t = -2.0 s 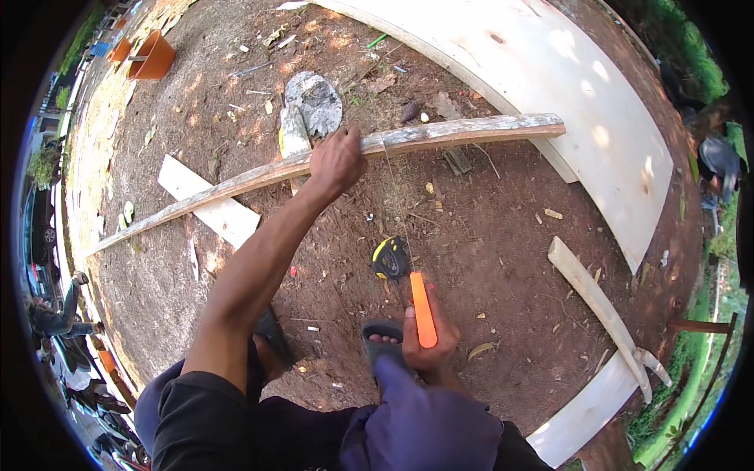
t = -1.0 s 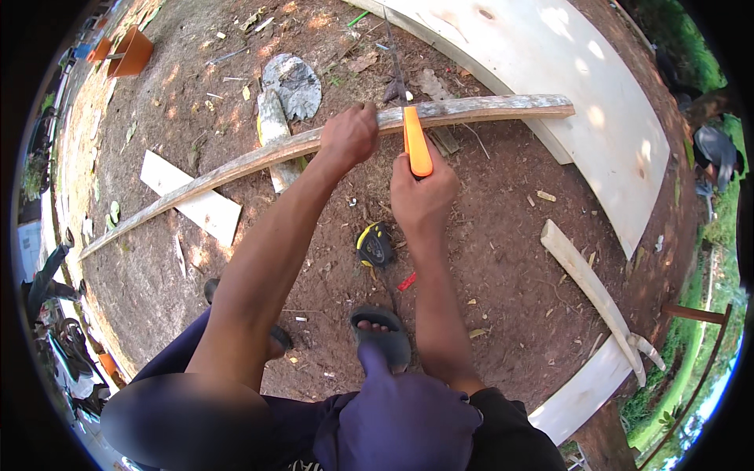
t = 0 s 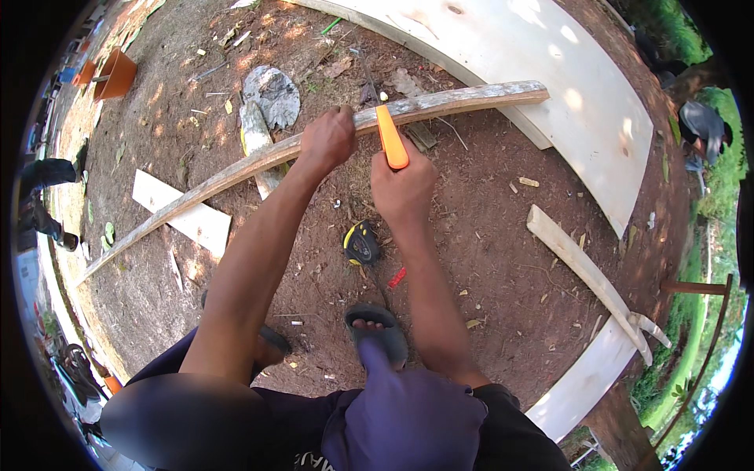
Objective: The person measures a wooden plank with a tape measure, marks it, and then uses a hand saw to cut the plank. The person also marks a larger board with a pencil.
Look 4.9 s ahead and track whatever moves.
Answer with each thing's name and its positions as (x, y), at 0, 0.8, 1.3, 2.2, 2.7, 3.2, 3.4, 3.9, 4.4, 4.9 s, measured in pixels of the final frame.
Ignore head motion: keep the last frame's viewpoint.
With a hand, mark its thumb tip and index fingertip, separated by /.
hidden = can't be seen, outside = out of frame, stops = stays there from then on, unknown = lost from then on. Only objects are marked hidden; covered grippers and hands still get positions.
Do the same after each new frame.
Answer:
hand saw with orange handle: (383, 112) (419, 266) (417, 275) (400, 218) (402, 229) (396, 208) (403, 216) (404, 201) (407, 202) (397, 200)
right hand: (385, 163)/(388, 162) (417, 302)/(427, 270) (413, 312)/(422, 280) (398, 255)/(404, 230) (403, 262)/(408, 236) (398, 244)/(402, 221) (401, 260)/(409, 227) (406, 241)/(405, 228) (407, 245)/(411, 221) (397, 246)/(402, 225)

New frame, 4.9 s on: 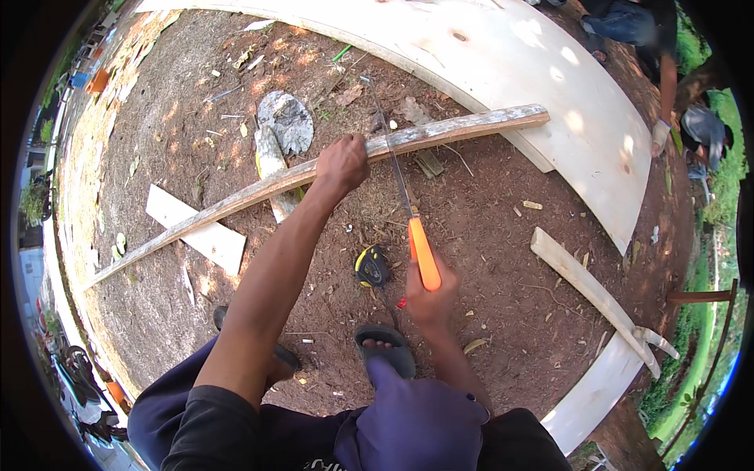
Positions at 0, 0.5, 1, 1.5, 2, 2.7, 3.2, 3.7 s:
hand saw with orange handle: (416, 225) (420, 230) (421, 231) (420, 219) (410, 183) (399, 127) (419, 240) (417, 222)
long wooden plank: (303, 173) (300, 173) (295, 175) (279, 174) (278, 160) (287, 152) stops
left hand: (357, 161)/(354, 152) (357, 158)/(355, 154) (359, 160)/(358, 152) (358, 155)/(351, 150) (353, 150)/(348, 147) (366, 143)/(355, 128) (354, 140)/(342, 133) (356, 141)/(345, 135)
right hand: (414, 269)/(420, 249) (419, 272)/(425, 244) (421, 268)/(425, 247) (418, 263)/(425, 232) (409, 231)/(416, 202) (397, 164)/(402, 161) (416, 284)/(424, 252) (414, 266)/(421, 236)

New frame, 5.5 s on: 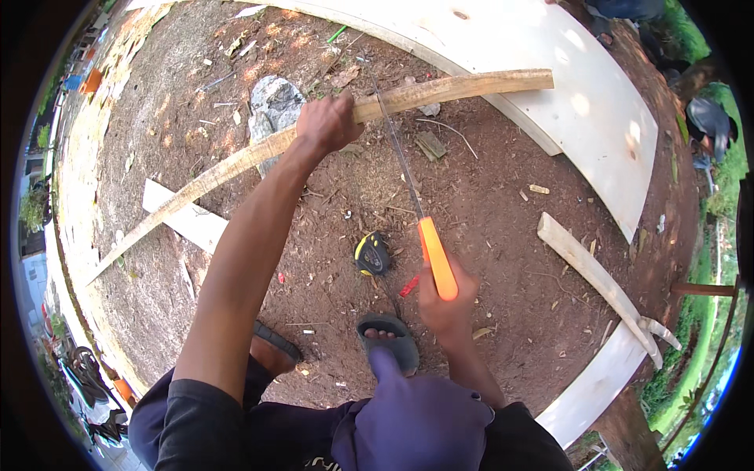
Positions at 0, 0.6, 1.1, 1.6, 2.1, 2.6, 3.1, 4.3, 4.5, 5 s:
hand saw with orange handle: (426, 224) (438, 250) (432, 219) (433, 201) (420, 183) (413, 172) (407, 136) (406, 153) (438, 273) (429, 259)
long wooden plank: (282, 140) (294, 142) (295, 133) (289, 127) (282, 125) (275, 125) (280, 124) (288, 149) stops
left hand: (359, 122)/(346, 113) (358, 122)/(352, 117) (361, 118)/(354, 111) (361, 115)/(348, 107) (365, 114)/(349, 104) (366, 115)/(351, 99) (367, 114)/(352, 102) (359, 99)/(349, 125) (359, 100)/(350, 131) (355, 100)/(345, 129)
right hand: (420, 234)/(423, 221) (430, 269)/(439, 233) (426, 245)/(433, 215) (423, 226)/(429, 198) (420, 216)/(421, 202) (409, 211)/(415, 191) (408, 184)/(413, 166) (407, 209)/(417, 181) (429, 299)/(439, 267) (417, 285)/(429, 250)

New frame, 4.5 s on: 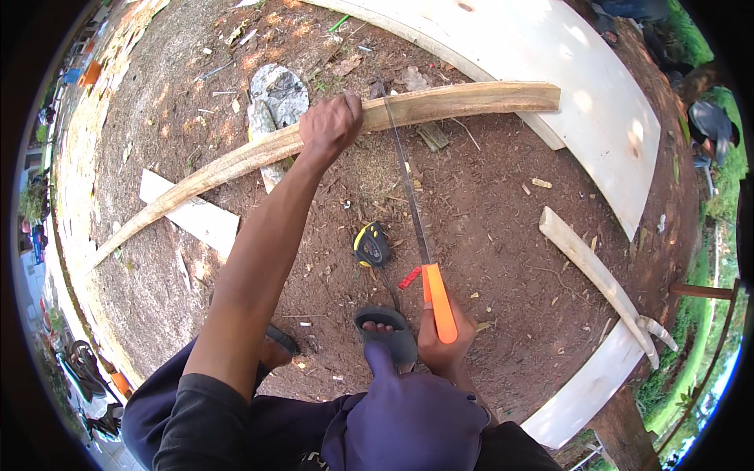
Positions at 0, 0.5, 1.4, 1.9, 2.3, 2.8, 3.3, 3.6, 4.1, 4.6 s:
hand saw with orange handle: (431, 270) (422, 255) (425, 265) (424, 265) (420, 234) (420, 245) (422, 257) (399, 116) (399, 126) (395, 155)
long wooden plank: (285, 141) (284, 142) (285, 141) (286, 140) (278, 140) (275, 139) (277, 138) (275, 135) (280, 136) (268, 142)
left hand: (350, 96)/(342, 127) (347, 96)/(337, 126) (352, 95)/(342, 124) (352, 95)/(339, 115) (349, 95)/(338, 115) (346, 94)/(334, 105) (348, 87)/(334, 97) (347, 93)/(341, 101) stops
right hand: (423, 296)/(432, 263) (411, 282)/(422, 246) (418, 282)/(428, 252) (413, 287)/(424, 256) (414, 266)/(421, 240) (413, 264)/(420, 238) (418, 276)/(428, 248) (398, 179)/(403, 163) (399, 177)/(400, 175) (399, 207)/(405, 183)

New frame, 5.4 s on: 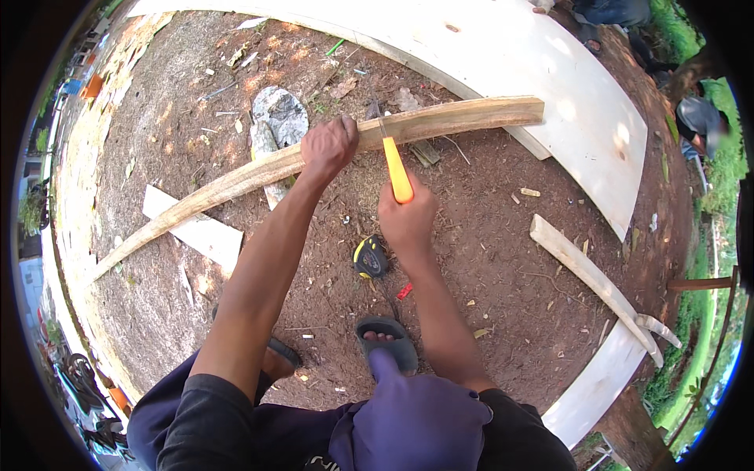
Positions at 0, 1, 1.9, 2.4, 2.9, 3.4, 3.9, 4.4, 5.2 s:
hand saw with orange handle: (389, 142) (389, 131) (396, 186) (400, 208) (395, 185) (392, 171) (391, 143) (389, 146) (416, 277)
right hand: (389, 193)/(394, 189) (389, 179)/(392, 176) (397, 224)/(398, 211) (398, 242)/(403, 220) (396, 224)/(400, 201) (395, 209)/(397, 201) (390, 197)/(395, 172) (390, 195)/(397, 172) (412, 283)/(415, 262)

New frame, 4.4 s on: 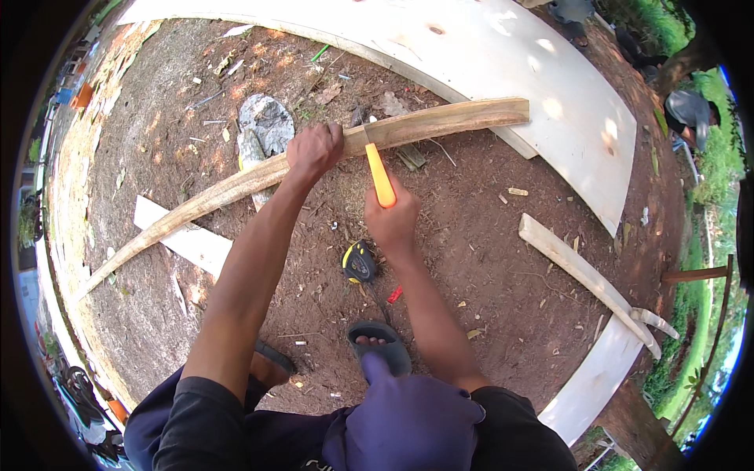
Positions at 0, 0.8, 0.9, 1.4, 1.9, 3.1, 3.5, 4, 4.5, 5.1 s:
hand saw with orange handle: (371, 150) (403, 280) (387, 225) (386, 214) (390, 207) (374, 186) (367, 166) (387, 213) (397, 244) (398, 269)
long wooden plank: (272, 171) (270, 176) (265, 177) (268, 176) (271, 174) (264, 178) (263, 173) (271, 194) (277, 208) (277, 209)
left hand: (333, 129)/(321, 147) (325, 131)/(318, 155) (328, 134)/(320, 151) (331, 140)/(325, 143) (330, 136)/(324, 146) (323, 135)/(314, 153) (324, 138)/(319, 145) (344, 162)/(324, 164) (340, 188)/(326, 171) (347, 194)/(327, 178)
right hand: (374, 198)/(380, 175) (399, 286)/(401, 265) (389, 252)/(394, 228) (387, 244)/(391, 223) (390, 240)/(393, 222) (376, 229)/(382, 206) (376, 218)/(381, 198) (385, 247)/(391, 228) (396, 276)/(403, 253) (397, 297)/(407, 265)

